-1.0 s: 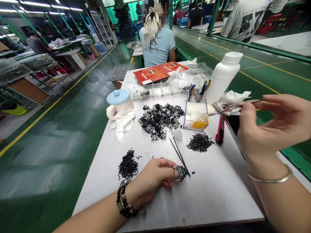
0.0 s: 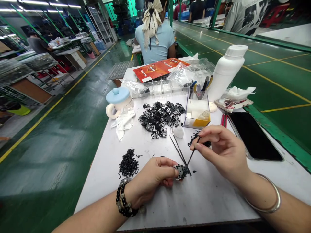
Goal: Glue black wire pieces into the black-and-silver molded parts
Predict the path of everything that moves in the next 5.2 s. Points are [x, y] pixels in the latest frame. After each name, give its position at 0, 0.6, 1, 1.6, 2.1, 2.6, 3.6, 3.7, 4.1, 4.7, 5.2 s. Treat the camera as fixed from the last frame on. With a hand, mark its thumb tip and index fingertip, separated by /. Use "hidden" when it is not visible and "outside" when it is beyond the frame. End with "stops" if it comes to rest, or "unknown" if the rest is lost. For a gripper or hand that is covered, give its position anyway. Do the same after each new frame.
thin black applicator stick: [193, 151] [201, 139] [222, 106] [198, 150] [194, 152] [195, 151] [190, 148] [190, 148] [239, 113] [208, 107] [208, 107]
left hand: [180, 174]/[178, 168] [180, 175]/[178, 169] [179, 174]/[177, 169] [180, 174]/[177, 167] [181, 173]/[178, 168] [180, 174]/[177, 168] [180, 174]/[178, 169] [180, 174]/[178, 169] [180, 174]/[177, 168] [179, 177]/[178, 169] [180, 182]/[180, 172]
right hand: [196, 145]/[201, 136] [213, 128]/[225, 118] [226, 106]/[234, 97] [204, 141]/[214, 132] [197, 147]/[204, 138] [201, 144]/[209, 135] [198, 140]/[206, 131] [198, 140]/[206, 131] [243, 112]/[273, 101] [215, 116]/[222, 99] [194, 166]/[187, 160]

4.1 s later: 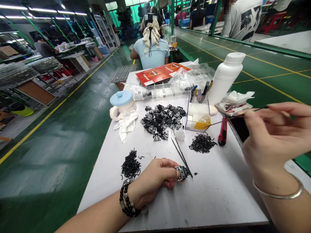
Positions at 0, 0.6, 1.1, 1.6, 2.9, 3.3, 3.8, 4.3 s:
thin black applicator stick: [238, 116] [209, 110] stops
black-and-silver molded part: [182, 173] [184, 175] [184, 177] [183, 172] [185, 175] [186, 175] [185, 170] [188, 171]
left hand: [182, 176]/[179, 170] [181, 178]/[180, 171] [182, 182]/[182, 173] [181, 180]/[181, 170] [177, 179]/[185, 172] [177, 178]/[186, 171] [181, 177]/[185, 167] [180, 180]/[182, 164]
right hand: [242, 115]/[269, 106] [216, 119]/[222, 103] [196, 168]/[188, 161] [191, 169]/[186, 160] [189, 177]/[186, 173] [190, 175]/[187, 172] [192, 172]/[185, 170] [190, 170]/[186, 168]

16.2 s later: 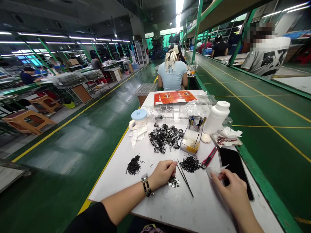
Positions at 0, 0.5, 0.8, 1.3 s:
left hand: [177, 162]/[174, 174] [172, 154]/[172, 168] [161, 166]/[162, 169] [148, 160]/[148, 161]

